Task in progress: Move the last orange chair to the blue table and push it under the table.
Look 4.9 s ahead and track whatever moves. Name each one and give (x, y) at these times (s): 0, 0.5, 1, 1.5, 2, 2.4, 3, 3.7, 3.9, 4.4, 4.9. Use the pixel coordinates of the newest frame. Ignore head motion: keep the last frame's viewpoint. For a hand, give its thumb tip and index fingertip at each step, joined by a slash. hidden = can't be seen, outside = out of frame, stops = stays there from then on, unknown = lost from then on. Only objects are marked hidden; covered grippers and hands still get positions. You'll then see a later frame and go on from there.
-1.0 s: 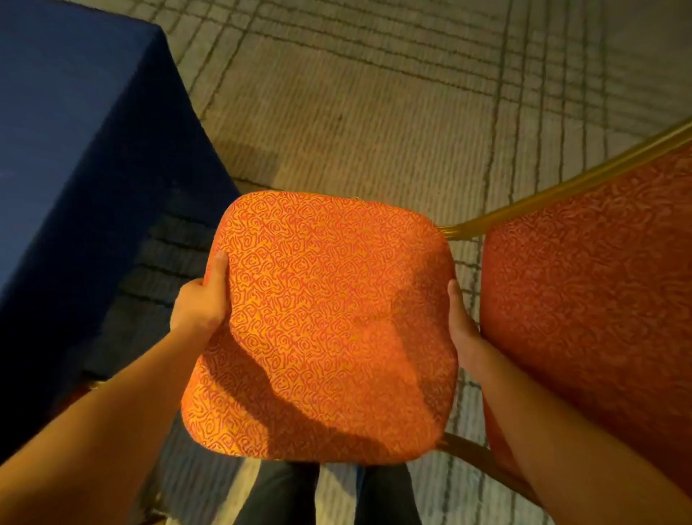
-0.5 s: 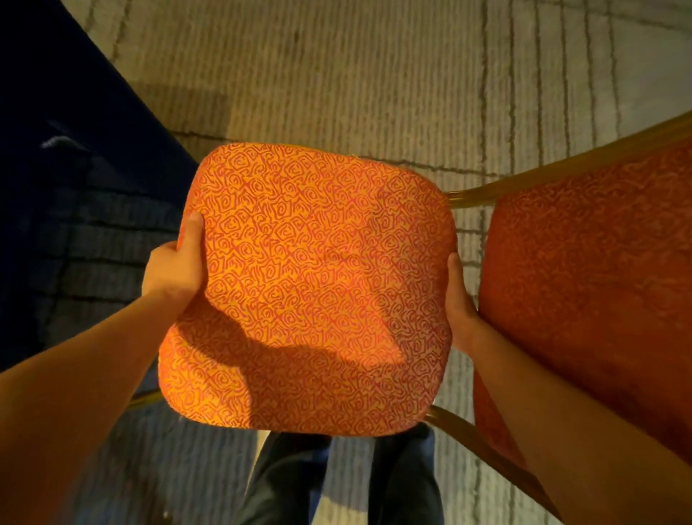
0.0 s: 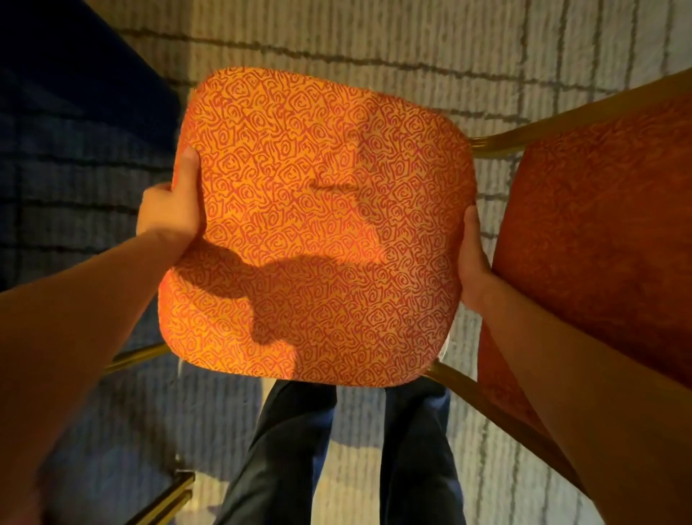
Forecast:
orange chair with gold frame: (405, 238) (401, 247) (407, 246) (470, 288) (470, 288) (470, 288) (470, 288) (482, 267) (472, 259) (447, 257) (440, 260)
left hand: (188, 149)/(199, 199) (197, 166)/(201, 205) (257, 210)/(206, 192) (410, 291)/(402, 309) outside unknown
right hand: (467, 204)/(433, 226) (452, 223)/(427, 239) (414, 250)/(441, 251) (520, 335)/(491, 326) outside unknown

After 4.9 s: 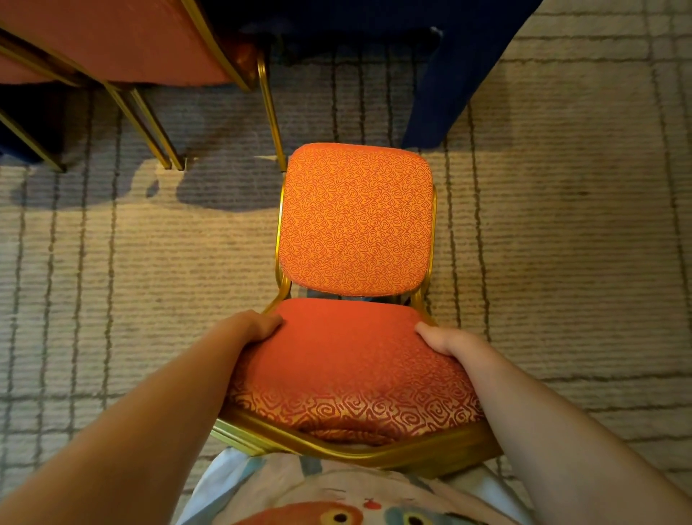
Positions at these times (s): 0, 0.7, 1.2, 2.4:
orange chair with gold frame: (354, 284) (353, 213) (370, 121) (368, 75)
left hand: (282, 317)/(255, 324) (274, 225)/(258, 247) (304, 86)/(282, 116) outside/(270, 7)
right hand: (414, 320)/(427, 331) (421, 232)/(428, 246) (446, 81)/(454, 108) outside

